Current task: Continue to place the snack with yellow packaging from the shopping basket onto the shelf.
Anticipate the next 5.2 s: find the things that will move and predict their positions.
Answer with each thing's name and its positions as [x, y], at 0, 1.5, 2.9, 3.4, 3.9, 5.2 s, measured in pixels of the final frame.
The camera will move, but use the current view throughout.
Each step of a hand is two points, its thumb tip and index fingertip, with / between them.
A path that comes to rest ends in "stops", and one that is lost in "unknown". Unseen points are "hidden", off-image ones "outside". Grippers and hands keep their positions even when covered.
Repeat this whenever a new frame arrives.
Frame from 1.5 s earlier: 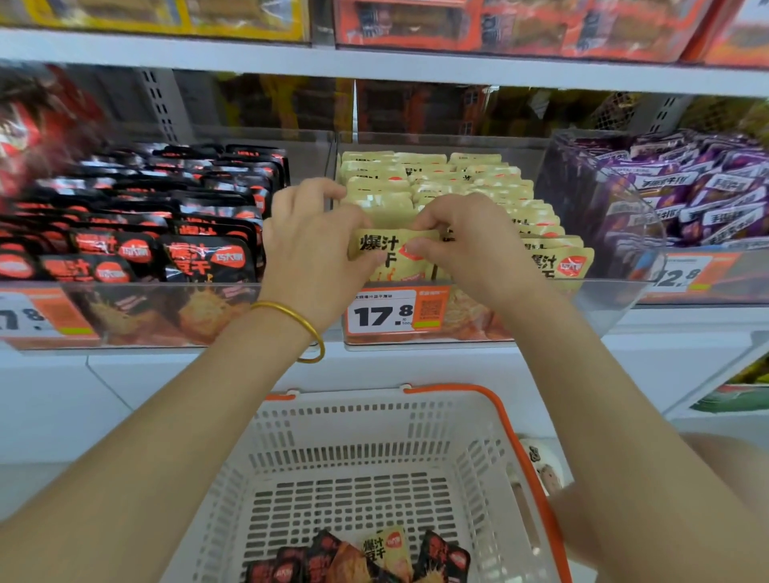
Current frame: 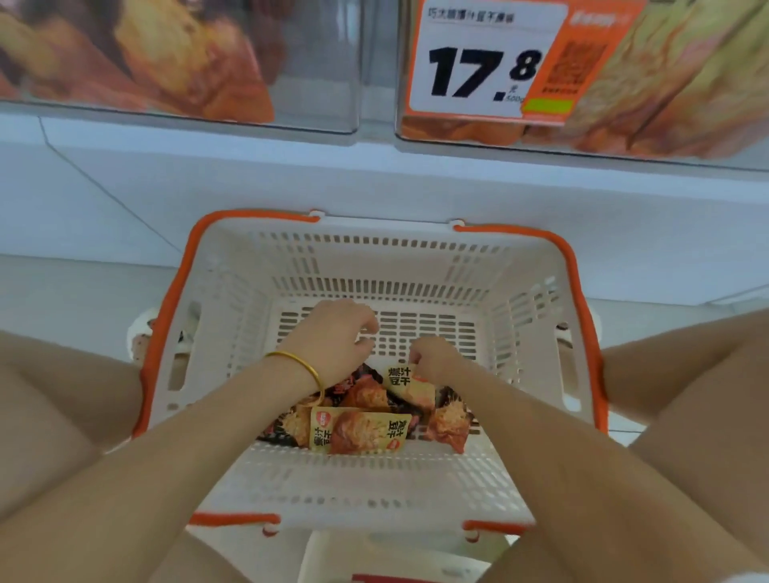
yellow snack packet: [410, 388] outside [688, 36] stops
yellow snack packet: [359, 432] hidden [362, 425] [399, 368] outside outside
left hand: [374, 328]/[380, 319] outside [354, 341]/[352, 328] [387, 356]/[386, 355] outside/[766, 121] outside
right hand: [425, 364]/[420, 373] outside [389, 407]/[385, 408] [406, 351]/[413, 352] outside outside

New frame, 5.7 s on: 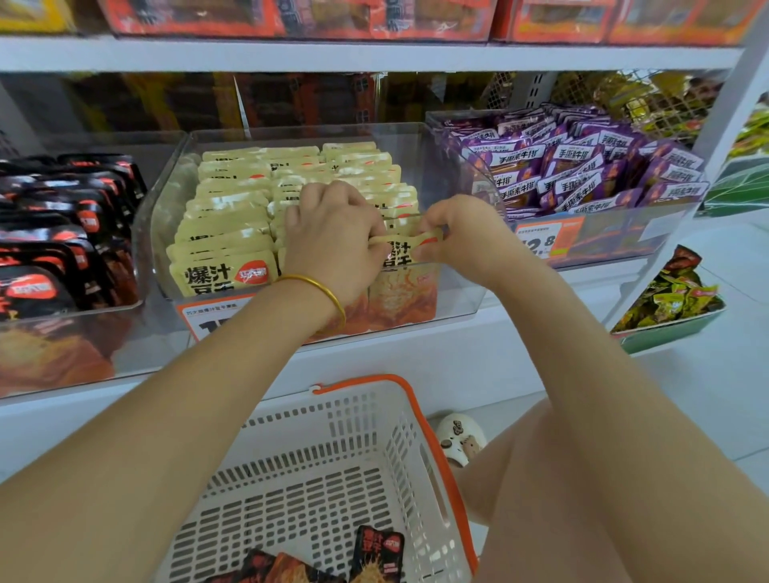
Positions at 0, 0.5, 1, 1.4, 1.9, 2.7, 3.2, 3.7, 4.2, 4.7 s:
yellow snack packet: outside outside outside outside [138, 505] [319, 187] [317, 211] [340, 212] [340, 210] [347, 218]
left hand: [387, 236]/[383, 232] [323, 371]/[329, 360] [216, 541]/[225, 525] [211, 538]/[217, 520] [158, 464]/[141, 453] [289, 192]/[284, 143] [313, 190]/[296, 169] [329, 190]/[310, 175] [329, 219]/[314, 175] [344, 238]/[316, 190]
right hand: [409, 252]/[410, 238] [383, 330]/[377, 322] outside outside [185, 490]/[180, 472] [339, 196]/[357, 158] [336, 212]/[349, 158] [354, 209]/[375, 173] [350, 211]/[374, 174] [356, 223]/[369, 178]

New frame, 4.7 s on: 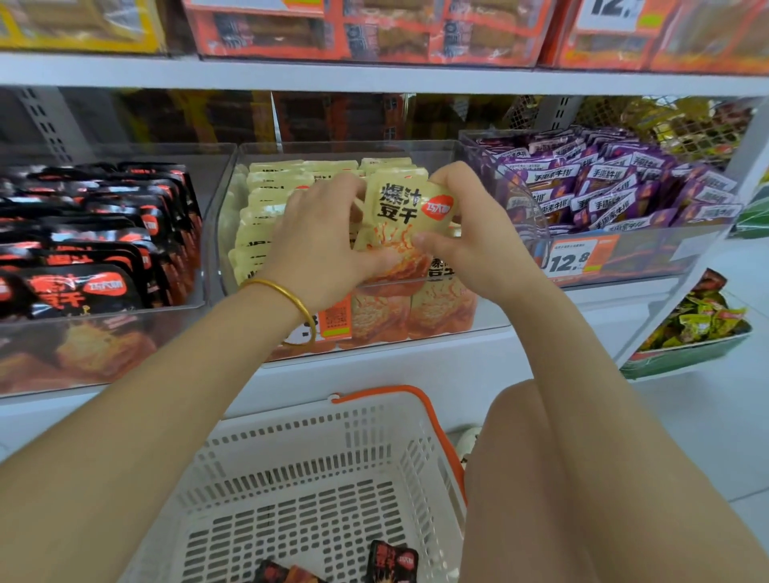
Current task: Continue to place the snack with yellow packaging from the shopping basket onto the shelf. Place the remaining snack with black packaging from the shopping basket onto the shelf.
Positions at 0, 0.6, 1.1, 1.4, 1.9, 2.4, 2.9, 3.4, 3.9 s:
yellow snack packet: [404, 228] [381, 258] [379, 277] [380, 281] [381, 292] stops
black snack packet: [392, 564] [392, 564] [392, 564] [392, 564] [392, 564] [392, 564] outside [315, 571] [110, 364]
left hand: [398, 248]/[373, 201] [366, 228]/[356, 228] [363, 234]/[352, 228] [367, 246]/[356, 232] [337, 283]/[337, 263] [262, 523]/[267, 513] [238, 540]/[244, 531] [240, 529]/[244, 501] [45, 365]/[22, 358]
right hand: [408, 234]/[425, 191] [383, 235]/[387, 227] [380, 244]/[388, 226] [378, 255]/[385, 232] [395, 266]/[406, 248] [361, 568]/[362, 567] [386, 575]/[380, 530] [302, 540]/[308, 532] [103, 360]/[89, 327]

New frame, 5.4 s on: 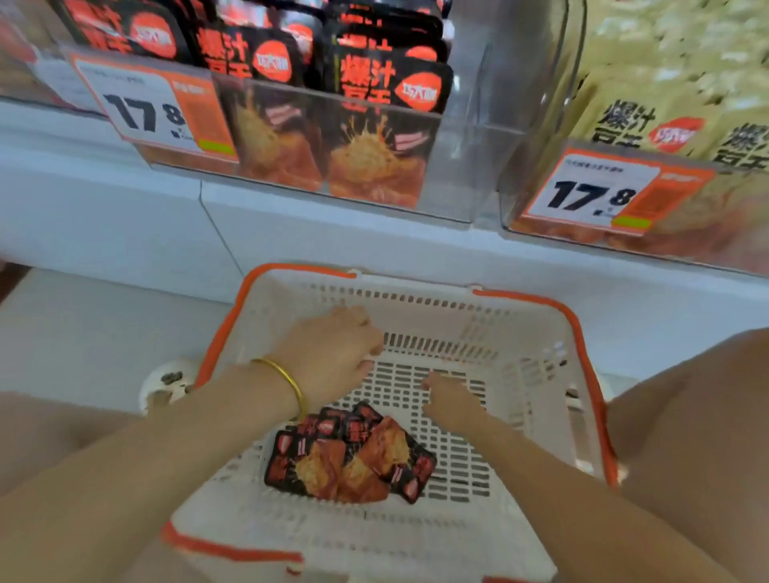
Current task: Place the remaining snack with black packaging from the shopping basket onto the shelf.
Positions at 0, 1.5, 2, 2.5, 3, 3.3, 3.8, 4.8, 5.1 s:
black snack packet: [398, 457] [416, 205] [380, 88] [382, 133] [379, 141] [380, 141] [380, 127] stops
black snack packet: [359, 469] [359, 469] [359, 469] [359, 469] [359, 469] [359, 469] [359, 469] [362, 349] [394, 170]
left hand: [378, 346]/[386, 336] [402, 154]/[392, 82] [334, 91]/[351, 27] [337, 60]/outside [314, 65]/[318, 35] [316, 77]/[322, 29] [349, 325]/[361, 308] [371, 327]/[363, 316] [391, 148]/[370, 141]
right hand: [425, 404]/[425, 379] [424, 204]/[427, 178] [394, 57]/[411, 27] [415, 64]/[397, 28] [412, 45]/[419, 22] [411, 47]/[419, 29] [396, 345]/[388, 333] [393, 323]/[393, 319] [431, 166]/[459, 119]

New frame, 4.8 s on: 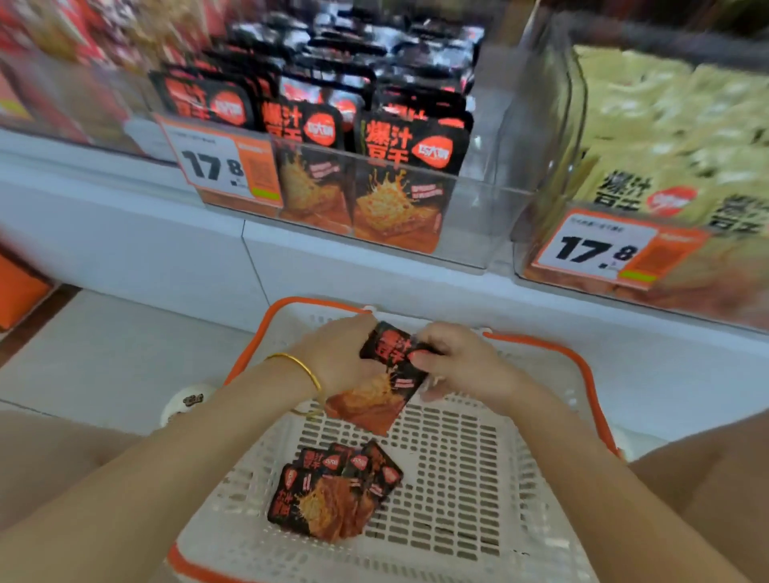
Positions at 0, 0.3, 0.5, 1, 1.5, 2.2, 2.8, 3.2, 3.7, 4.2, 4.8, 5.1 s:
black snack packet: [379, 379] [419, 222] [456, 29] [422, 106] [402, 180] [392, 185] stops
black snack packet: [377, 476] [377, 476] [377, 476] [377, 476] [377, 476] [370, 480] [377, 460] [334, 269] [259, 9] [299, 143] [286, 168] [286, 168]
left hand: [387, 359]/[381, 347] [416, 202]/[398, 195] [414, 43]/[414, 32] [395, 82]/[404, 57] [367, 121]/[356, 110] [328, 385]/[333, 378] [333, 385]/[336, 373] [341, 263]/[325, 252] [261, 43]/[264, 14] [272, 85]/[279, 86] [285, 351]/[289, 354] [267, 396]/[273, 388]
right hand: [409, 357]/[409, 353] [449, 218]/[474, 182] [484, 54]/outside [465, 64]/[462, 67] [423, 129]/[432, 128] [367, 462]/[370, 420] [387, 439]/[391, 445] [379, 257]/[380, 235] [320, 13]/outside [316, 88]/[323, 87] [331, 389]/[328, 388] [329, 490]/[329, 489]

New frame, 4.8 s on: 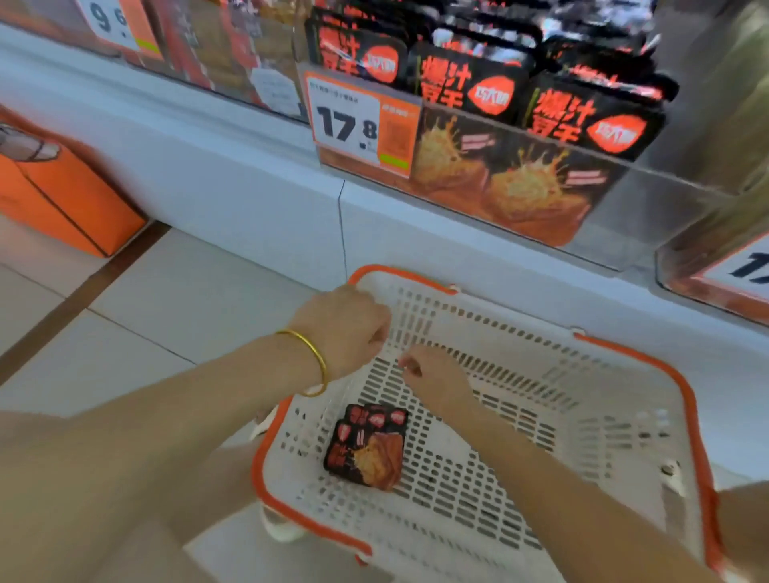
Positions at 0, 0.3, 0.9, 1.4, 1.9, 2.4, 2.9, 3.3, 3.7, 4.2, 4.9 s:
black snack packet: [364, 454] [359, 463] [432, 324] outside [491, 41] [468, 150] [468, 150] [468, 150] [468, 150] [468, 150] hidden
black snack packet: hidden hidden [400, 420] [400, 420] [400, 420] [400, 420] [400, 420] [363, 403] [547, 270] [676, 39] [609, 150]
left hand: [381, 326]/[383, 329] [354, 365]/[356, 357] [416, 282]/[413, 257] outside outside [431, 57]/[422, 51] [363, 365]/[363, 354] [358, 356]/[360, 348] [458, 282]/[447, 272] outside [543, 92]/[537, 81]
right hand: [406, 366]/[401, 364] [385, 458]/[386, 458] [446, 348]/[451, 326] [551, 3]/outside outside [524, 94]/[550, 75] [392, 448]/[395, 406] [377, 427]/[377, 417] [500, 303]/[506, 284] outside [642, 100]/[638, 83]

